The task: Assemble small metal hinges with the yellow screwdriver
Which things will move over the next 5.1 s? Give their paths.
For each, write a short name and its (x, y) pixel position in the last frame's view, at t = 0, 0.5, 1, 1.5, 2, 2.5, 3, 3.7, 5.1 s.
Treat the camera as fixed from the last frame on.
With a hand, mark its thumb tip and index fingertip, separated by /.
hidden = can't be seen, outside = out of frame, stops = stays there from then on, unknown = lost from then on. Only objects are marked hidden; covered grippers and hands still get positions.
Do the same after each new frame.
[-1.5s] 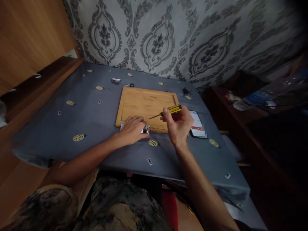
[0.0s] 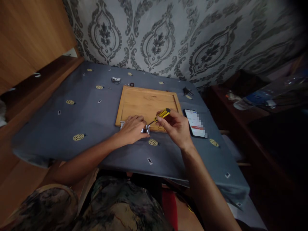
yellow screwdriver: (160, 116) (160, 114) (159, 113) (169, 114) (164, 116) (162, 115) (159, 115) (158, 114) (163, 117)
right hand: (155, 118)/(157, 117) (151, 115)/(163, 118) (151, 112)/(161, 116) (161, 110)/(169, 116) (156, 113)/(165, 118) (156, 115)/(159, 111) (153, 117)/(160, 118) (152, 115)/(161, 117) (155, 128)/(147, 124)

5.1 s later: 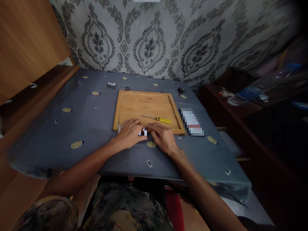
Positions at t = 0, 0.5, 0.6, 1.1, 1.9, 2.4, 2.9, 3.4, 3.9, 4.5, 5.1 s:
left hand: (145, 136)/(141, 131) (145, 136)/(141, 130) (146, 137)/(142, 131) (137, 123)/(134, 120) (108, 96)/(105, 93) unknown

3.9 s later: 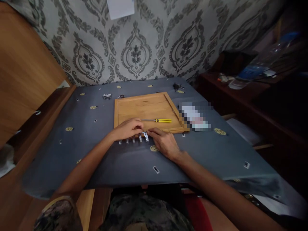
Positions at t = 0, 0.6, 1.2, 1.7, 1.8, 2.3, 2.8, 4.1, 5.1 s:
left hand: (141, 130)/(142, 133) (145, 132)/(142, 136) (145, 132)/(143, 135) (146, 133)/(144, 135) (145, 133)/(144, 135) (146, 134)/(143, 135) (145, 134)/(144, 135) (148, 144)/(144, 137) (148, 143)/(142, 138)

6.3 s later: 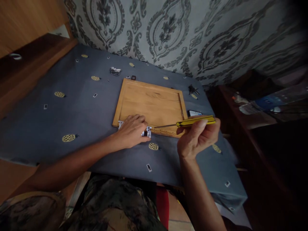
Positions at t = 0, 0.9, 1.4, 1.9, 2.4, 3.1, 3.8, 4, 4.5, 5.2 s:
yellow screwdriver: (187, 123) (176, 125) (163, 114) (169, 115) (163, 114) (170, 117) (173, 115) (172, 115) (168, 117) (176, 117)
right hand: (202, 119)/(192, 124) (182, 123)/(178, 125) (161, 112)/(157, 113) (164, 113)/(171, 118) (158, 114)/(159, 114) (164, 116)/(169, 116) (171, 113)/(171, 115) (168, 113)/(168, 115) (161, 117)/(163, 115) (171, 115)/(170, 116)

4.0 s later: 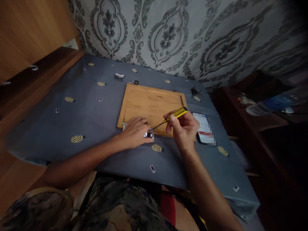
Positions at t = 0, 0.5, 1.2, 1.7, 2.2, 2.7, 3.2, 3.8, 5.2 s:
right hand: (169, 115)/(170, 116) (162, 119)/(165, 116) (171, 116)/(171, 118) (168, 117)/(168, 119) (165, 120)/(166, 121) (171, 119)/(169, 117) (167, 118)/(166, 118) (165, 121)/(166, 122) (166, 121)/(172, 122)

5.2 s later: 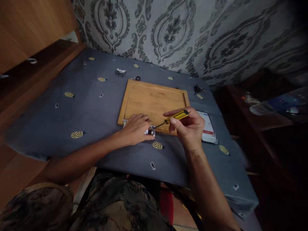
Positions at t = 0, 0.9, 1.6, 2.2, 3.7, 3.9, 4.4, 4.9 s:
yellow screwdriver: (174, 118) (178, 116) (174, 116) (173, 119) (180, 119) (178, 119) (174, 118) (174, 118)
right hand: (168, 117)/(175, 119) (176, 112)/(180, 116) (169, 115)/(175, 117) (171, 118)/(174, 119) (180, 115)/(184, 119) (179, 115)/(183, 118) (179, 117)/(175, 110) (178, 118)/(174, 110)

